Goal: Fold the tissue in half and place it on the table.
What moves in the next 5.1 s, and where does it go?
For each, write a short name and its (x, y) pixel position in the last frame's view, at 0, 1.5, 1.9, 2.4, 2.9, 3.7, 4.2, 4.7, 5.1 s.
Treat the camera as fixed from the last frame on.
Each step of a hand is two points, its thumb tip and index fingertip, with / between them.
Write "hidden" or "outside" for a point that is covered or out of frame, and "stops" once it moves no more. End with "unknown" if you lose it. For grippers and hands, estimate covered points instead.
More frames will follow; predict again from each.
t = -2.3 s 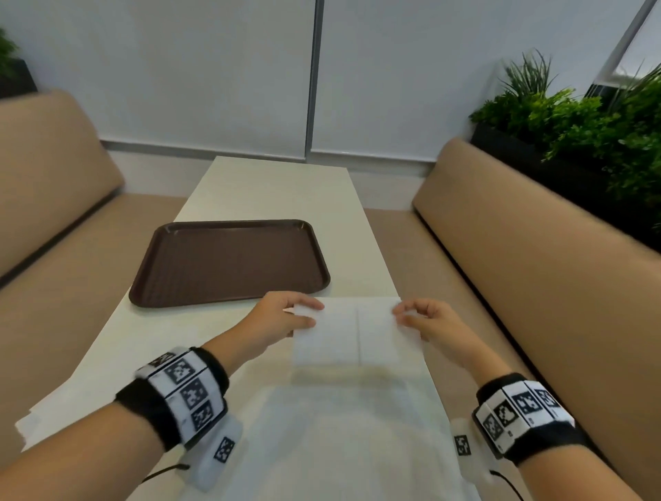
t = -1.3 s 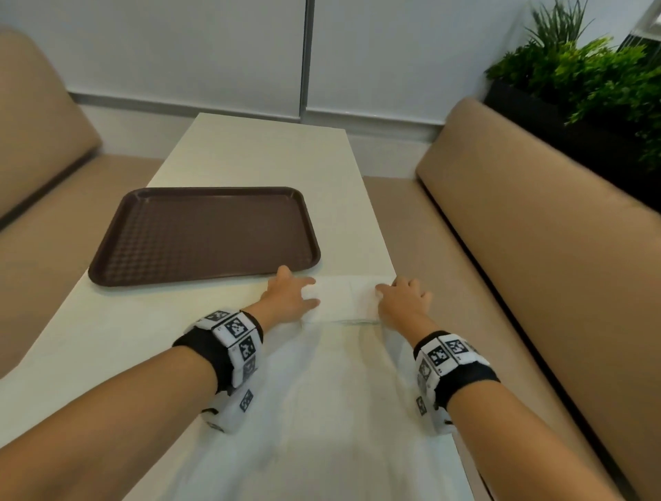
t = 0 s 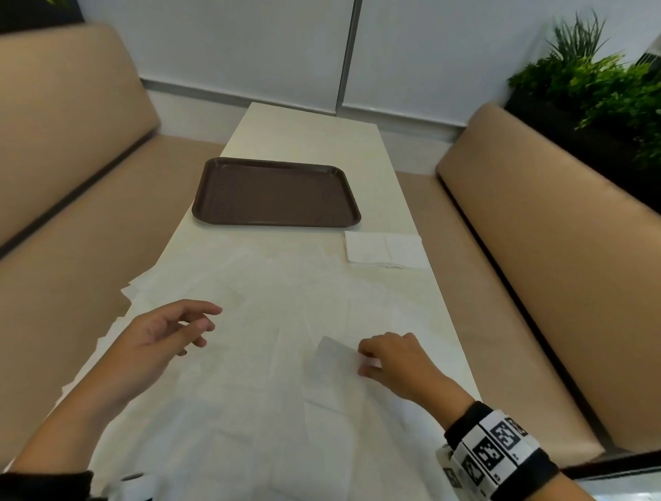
white paper tissue: (346, 384) (349, 272) (321, 298) (360, 258) (385, 245) stops
white paper tissue: hidden hidden hidden hidden hidden hidden hidden (365, 373) (371, 345)
left hand: (207, 324)/(222, 309) (278, 224)/(293, 237) (316, 247)/(333, 255) (337, 221)/(359, 210) (361, 239)/(361, 226) (331, 248)/(341, 248) (214, 309)/(227, 299) (230, 314)/(238, 304) (369, 327)/(366, 314)
right hand: (356, 366)/(362, 358) (433, 254)/(421, 255) (396, 268)/(381, 274) (408, 273)/(407, 270) (420, 243)/(413, 230) (371, 307)/(369, 290) (355, 379)/(364, 342) (368, 339)/(368, 340) (383, 268)/(382, 272)

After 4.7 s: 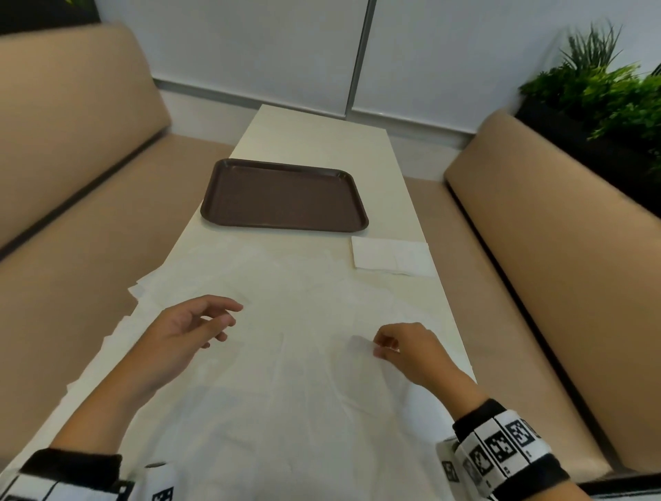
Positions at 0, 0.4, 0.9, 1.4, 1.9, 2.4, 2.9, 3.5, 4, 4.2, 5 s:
white paper tissue: (370, 382) (385, 361) (367, 288) (364, 272) (373, 294) (395, 270) (406, 231) (401, 243) stops
left hand: (237, 318)/(245, 309) (377, 337)/(374, 323) (328, 273)/(332, 267) (301, 259)/(273, 186) (300, 261)/(309, 251) (337, 240)/(342, 237) (371, 238)/(370, 224) (366, 248)/(363, 237) (258, 311)/(271, 304) (235, 323)/(245, 314) (318, 292)/(300, 248)
right hand: (373, 348)/(374, 348) (393, 278)/(392, 281) (409, 306)/(403, 284) (420, 276)/(422, 254) (427, 279)/(433, 270) (433, 270)/(435, 270) (431, 238)/(426, 233) (417, 260)/(420, 245) (373, 347)/(382, 306) (380, 324)/(381, 300) (414, 252)/(416, 242)

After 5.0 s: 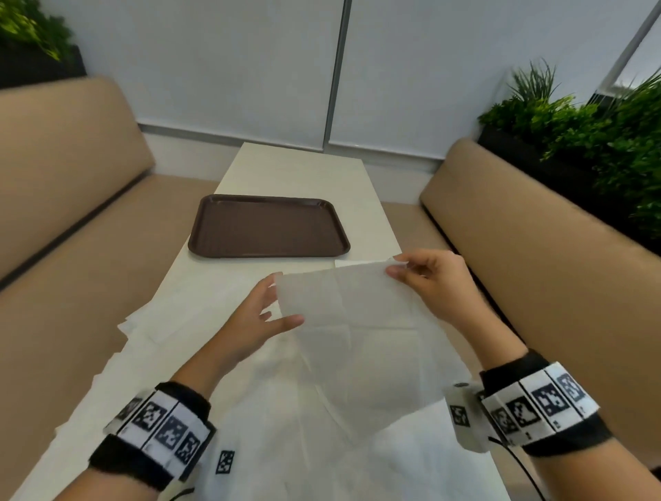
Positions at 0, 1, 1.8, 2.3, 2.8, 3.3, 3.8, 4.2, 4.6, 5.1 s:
white paper tissue: (367, 339) (386, 261) (381, 283) (352, 282) (337, 313) (353, 300) (359, 273) (361, 278) (381, 253) (375, 270)
left hand: (305, 313)/(286, 273) (345, 248)/(337, 218) (332, 303)/(339, 276) (293, 281)/(306, 259) (259, 256)/(268, 276) (313, 282)/(339, 282) (329, 248)/(347, 241) (317, 272)/(337, 255) (350, 260)/(351, 249) (348, 274)/(347, 263)
right hand: (389, 269)/(390, 261) (413, 263)/(407, 254) (430, 257)/(411, 257) (415, 278)/(405, 270) (421, 290)/(406, 298) (362, 294)/(372, 264) (382, 280)/(389, 257) (403, 306)/(400, 296) (408, 259)/(405, 248) (400, 277)/(398, 271)

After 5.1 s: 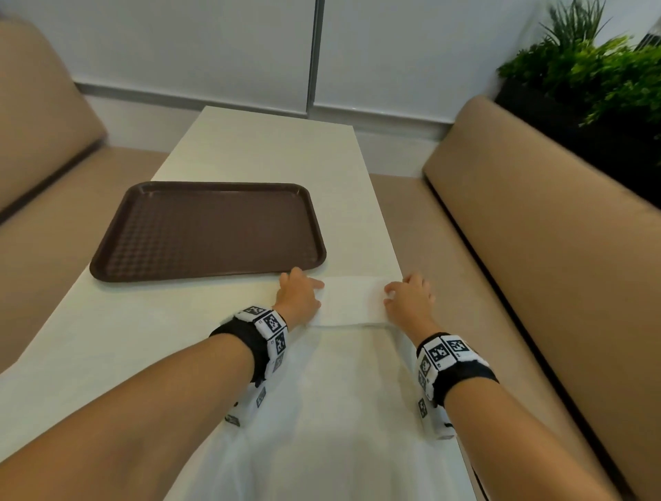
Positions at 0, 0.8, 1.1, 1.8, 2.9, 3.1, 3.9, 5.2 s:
white paper tissue: (353, 301) (347, 327) (347, 327) (347, 327) (347, 327) (347, 327) hidden hidden
white paper tissue: hidden (314, 459) outside outside outside (315, 402) (352, 299) (338, 334)
left hand: (319, 299)/(320, 281) (163, 422)/(175, 409) outside/(188, 392) outside/(150, 487) (152, 445)/(162, 464) (248, 376)/(262, 345) (313, 295)/(318, 277) outside
right hand: (390, 300)/(388, 289) (335, 398)/(336, 386) (327, 436)/(331, 433) outside/(390, 448) (380, 496)/(391, 476) (391, 389)/(385, 367) (401, 302)/(391, 286) (269, 473)/(275, 448)

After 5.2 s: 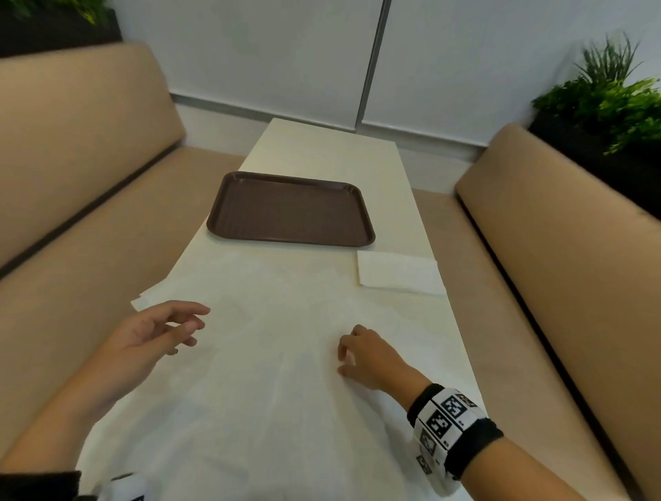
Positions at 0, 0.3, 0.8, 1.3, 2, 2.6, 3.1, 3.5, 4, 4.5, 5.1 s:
white paper tissue: hidden hidden (361, 358) (363, 256) (342, 266) (338, 312) (398, 255) (398, 266) (398, 266) (407, 258) (407, 258)
left hand: (188, 327)/(210, 310) (175, 339)/(200, 319) (167, 346)/(190, 329) (283, 293)/(288, 225) (271, 255)/(294, 218) (297, 274)/(285, 265) (354, 252)/(364, 242) (370, 266)/(371, 254) (372, 263)/(371, 251) (300, 275)/(308, 273) (373, 282)/(375, 279)
right hand: (338, 366)/(341, 354) (332, 356)/(345, 309) (332, 306)/(336, 297) (405, 227)/(398, 175) (462, 259)/(442, 237) (432, 294)/(411, 294) (429, 266)/(428, 253) (430, 275)/(425, 264) (420, 270)/(423, 257) (378, 348)/(385, 325) (477, 232)/(462, 230)

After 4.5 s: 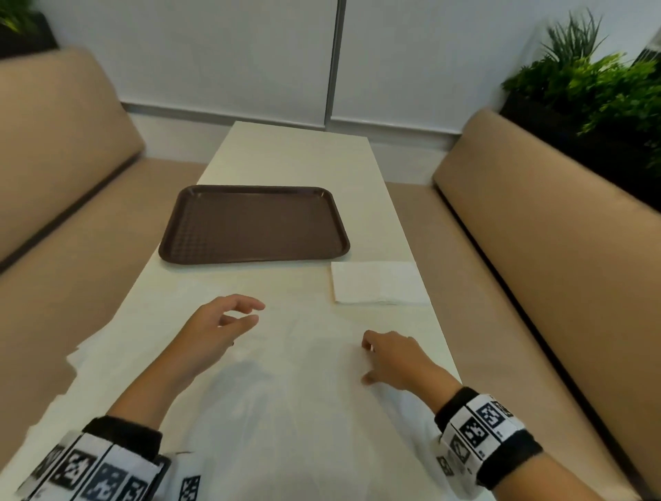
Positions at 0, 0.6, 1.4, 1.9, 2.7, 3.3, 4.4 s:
white paper tissue: hidden (387, 381) (333, 352) (325, 368) (360, 312) (377, 276) (378, 285)
left hand: (257, 311)/(267, 307) (327, 338)/(335, 322) (202, 325)/(249, 272) (261, 307)/(256, 310) (317, 279)/(337, 266) (348, 284)/(346, 264) (235, 339)/(245, 336)
right hand: (358, 377)/(364, 349) (447, 278)/(431, 265) (446, 322)/(429, 310) (452, 327)/(429, 359) (415, 309)/(416, 309) (411, 279)/(405, 266) (406, 346)/(405, 334)

